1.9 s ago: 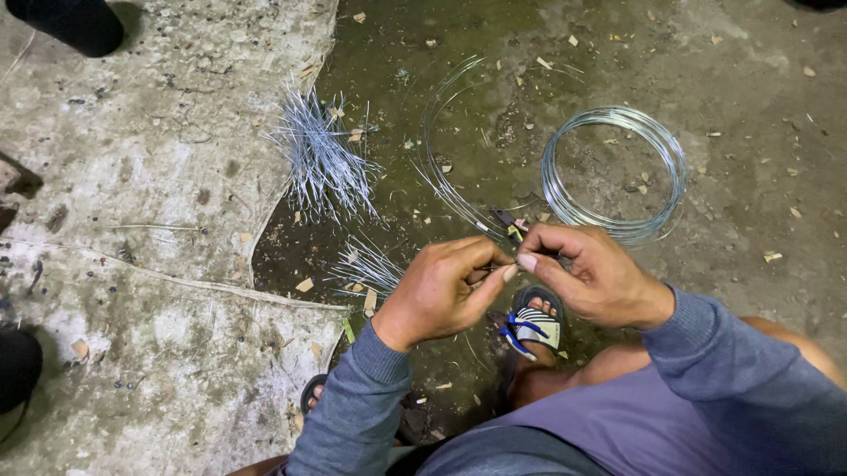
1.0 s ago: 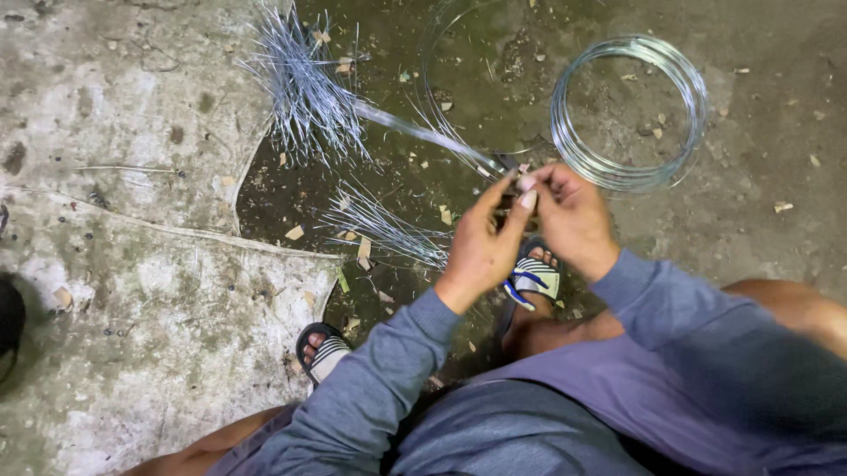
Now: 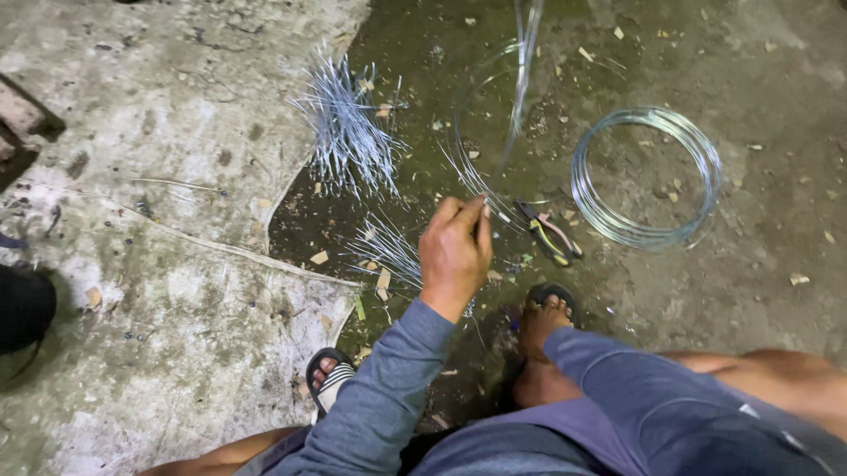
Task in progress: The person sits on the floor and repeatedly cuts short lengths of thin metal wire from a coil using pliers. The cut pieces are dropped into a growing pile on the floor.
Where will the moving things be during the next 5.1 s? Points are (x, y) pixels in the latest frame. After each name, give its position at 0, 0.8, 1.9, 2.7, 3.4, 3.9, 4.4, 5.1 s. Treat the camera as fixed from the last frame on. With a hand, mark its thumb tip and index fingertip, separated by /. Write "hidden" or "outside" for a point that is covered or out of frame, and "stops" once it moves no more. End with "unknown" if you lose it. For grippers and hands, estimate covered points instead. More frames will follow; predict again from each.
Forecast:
blue and white handled pliers: (531, 307) (507, 282) (542, 257) (552, 266) (557, 267) (561, 257) (551, 257) (554, 259)
bunch of long wire strands with twisted end: (520, 93) (539, 77) (588, 117) (597, 122) (622, 118) (623, 102) (617, 92) (623, 101)
left hand: (486, 211)/(483, 199) (456, 194)/(450, 180) (479, 217)/(477, 202) (488, 229)/(488, 241) (497, 224)/(512, 241) (505, 226)/(503, 215) (504, 228)/(499, 208) (506, 228)/(505, 219)
right hand: (522, 317)/(535, 306) (510, 296)/(515, 288) (537, 275)/(548, 266) (542, 291)/(530, 278) (544, 288)/(546, 266) (548, 275)/(552, 257) (543, 278)/(547, 258) (542, 280)/(543, 256)

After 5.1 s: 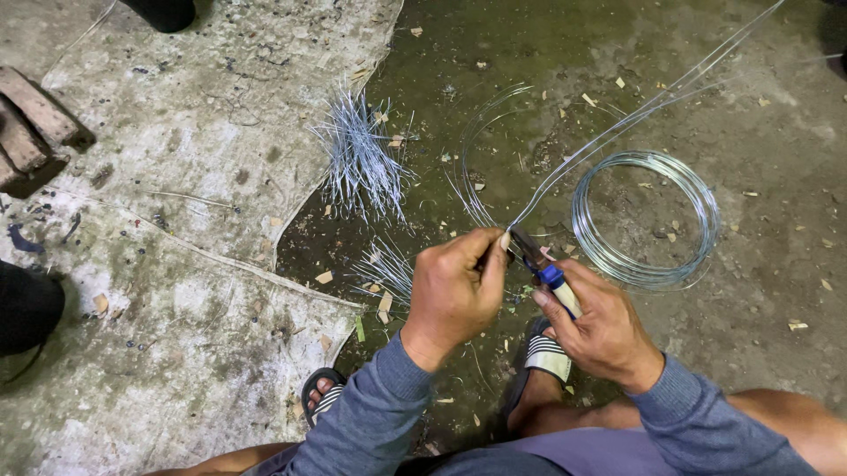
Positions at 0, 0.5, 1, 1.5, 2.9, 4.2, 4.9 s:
blue and white handled pliers: (549, 274) (551, 280) (554, 281) (548, 270) (533, 372) stops
bunch of long wire strands with twisted end: (611, 132) (624, 136) (625, 130) (593, 128) (624, 163) (471, 232) (420, 297)
left hand: (504, 243)/(504, 235) (504, 245)/(516, 249) (501, 241)/(517, 252) (500, 237)/(519, 243) (525, 261)/(530, 269) (483, 306)/(486, 306) (397, 247)/(389, 235)
right hand: (538, 296)/(539, 273) (539, 302)/(543, 297) (543, 299)/(543, 278) (541, 290)/(538, 272) (535, 247)/(532, 251) (509, 295)/(509, 289) (520, 340)/(522, 337)

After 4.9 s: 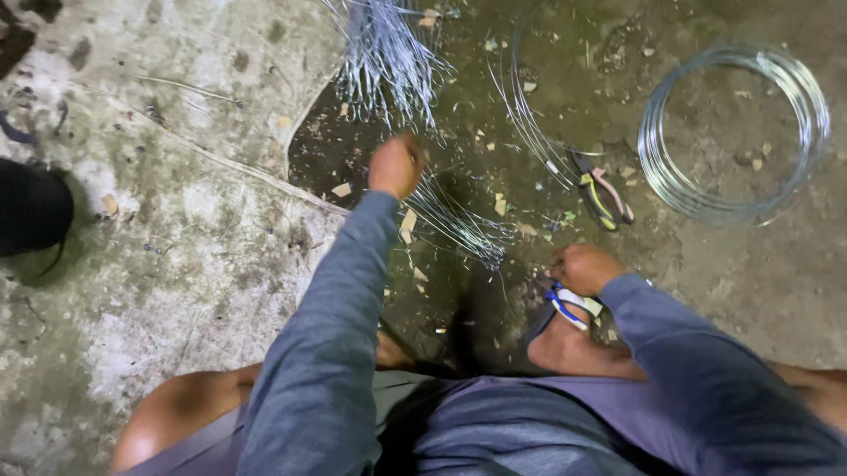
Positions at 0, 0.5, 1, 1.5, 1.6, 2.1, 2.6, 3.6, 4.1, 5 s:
bunch of long curved wire strands: hidden hidden (535, 114) (532, 86) (544, 79) outside outside outside (687, 58) outside
short wire hook: hidden hidden hidden hidden hidden hidden hidden (380, 125) (480, 112) (621, 222)
left hand: (425, 159)/(416, 144) (477, 244)/(486, 224) (479, 247)/(479, 245) (485, 261)/(481, 257) (485, 260)/(487, 253) (489, 232)/(499, 210) (362, 113)/(360, 98) (388, 112)/(403, 104) (478, 129)/(499, 119) (617, 241)/(628, 243)
right hand: (552, 273)/(554, 269) (566, 225)/(567, 219) (577, 189)/(571, 171) (592, 163)/(596, 156) (610, 155)/(607, 148) (789, 81)/(781, 54) outside/(801, 137) outside/(799, 174) (689, 244)/(651, 226) outside

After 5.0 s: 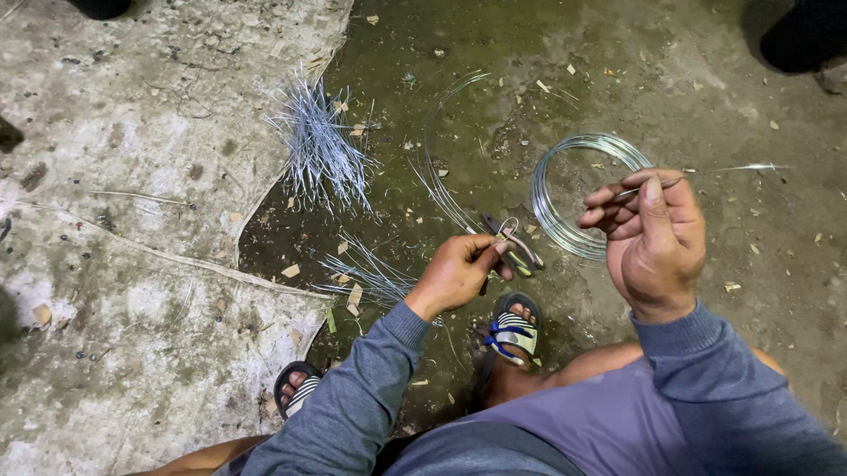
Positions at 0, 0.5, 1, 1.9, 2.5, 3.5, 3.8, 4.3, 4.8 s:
bunch of long curved wire strands: (695, 172) (655, 179) (523, 234) (508, 240) (489, 217) (421, 246) (405, 248) (402, 253) (389, 250)
short wire hook: (506, 234) (507, 230) (482, 207) (481, 223) (416, 198) (321, 133) hidden hidden hidden
left hand: (504, 247)/(515, 250) (504, 239)/(518, 245) (476, 213)/(496, 216) (488, 220)/(496, 235) (438, 198)/(458, 208) (366, 201)/(368, 188) (312, 185)/(313, 159) (297, 179)/(309, 154) (252, 169)/(270, 144)
right hand: (655, 186)/(631, 187) (617, 192)/(597, 189) (535, 247)/(515, 257) (527, 251)/(519, 253) (549, 228)/(546, 223) (477, 306)/(473, 302) (480, 317)/(479, 311) stops

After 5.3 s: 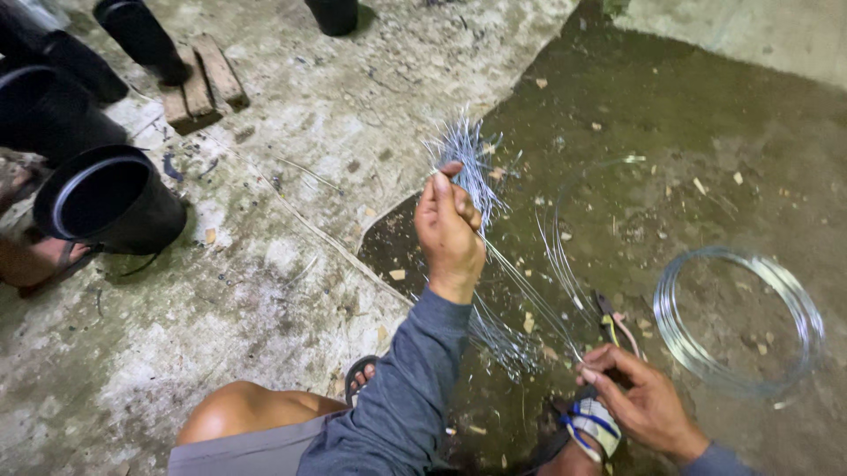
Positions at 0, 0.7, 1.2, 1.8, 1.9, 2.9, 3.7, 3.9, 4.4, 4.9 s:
bunch of long curved wire strands: (523, 284) (522, 282) (528, 276) (568, 269) (580, 304) (671, 351) (667, 307) (663, 313) (645, 333) (645, 325)
left hand: (439, 177)/(457, 168) (424, 184)/(439, 177) (420, 181)/(439, 169) (652, 328)/(664, 300) (645, 340)/(674, 322) (675, 363)/(683, 350) (650, 317)/(654, 311) (645, 321)/(649, 313) (635, 334)/(636, 334) (631, 327)/(633, 322)
right hand: (592, 378)/(588, 376) (597, 354)/(580, 350) (600, 349)/(592, 351) (685, 332)/(685, 326) (677, 350)/(674, 346) (709, 360)/(698, 369) (659, 349)/(662, 325) (657, 356)/(659, 340) (660, 332)/(639, 318) (668, 345)/(660, 330)

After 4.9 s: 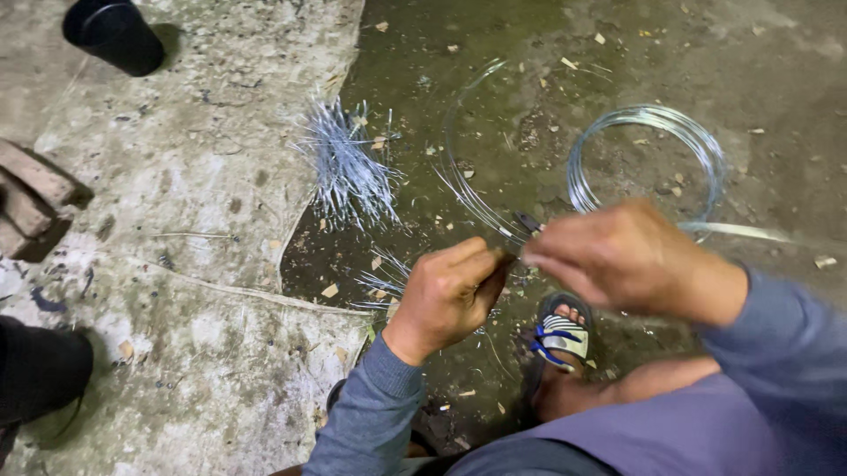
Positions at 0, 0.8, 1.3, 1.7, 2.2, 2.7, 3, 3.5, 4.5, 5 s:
blue and white handled pliers: (552, 345) (552, 345) (552, 345) (552, 345) (552, 345) (552, 345) (552, 345) (552, 345) (552, 345) (520, 335)
bunch of long curved wire strands: (519, 258) (532, 270) (522, 263) (515, 266) (519, 253) (531, 276) (510, 245) (471, 199) (424, 199) (372, 159)
left hand: (506, 268)/(505, 262) (509, 276)/(509, 270) (507, 274)/(506, 270) (506, 269)/(504, 265) (499, 269)/(504, 264) (522, 284)/(523, 281) (499, 253)/(490, 239) (495, 247)/(503, 250) (456, 233)/(446, 203) (450, 230)/(443, 192)
right hand: (547, 267)/(536, 255) (533, 248)/(519, 246) (544, 264)/(532, 256) (523, 271)/(512, 281) (538, 272)/(540, 270) (533, 261)/(528, 270) (540, 227)/(534, 234) (535, 259)/(518, 248) (546, 367)/(540, 327) (544, 336)/(545, 314)

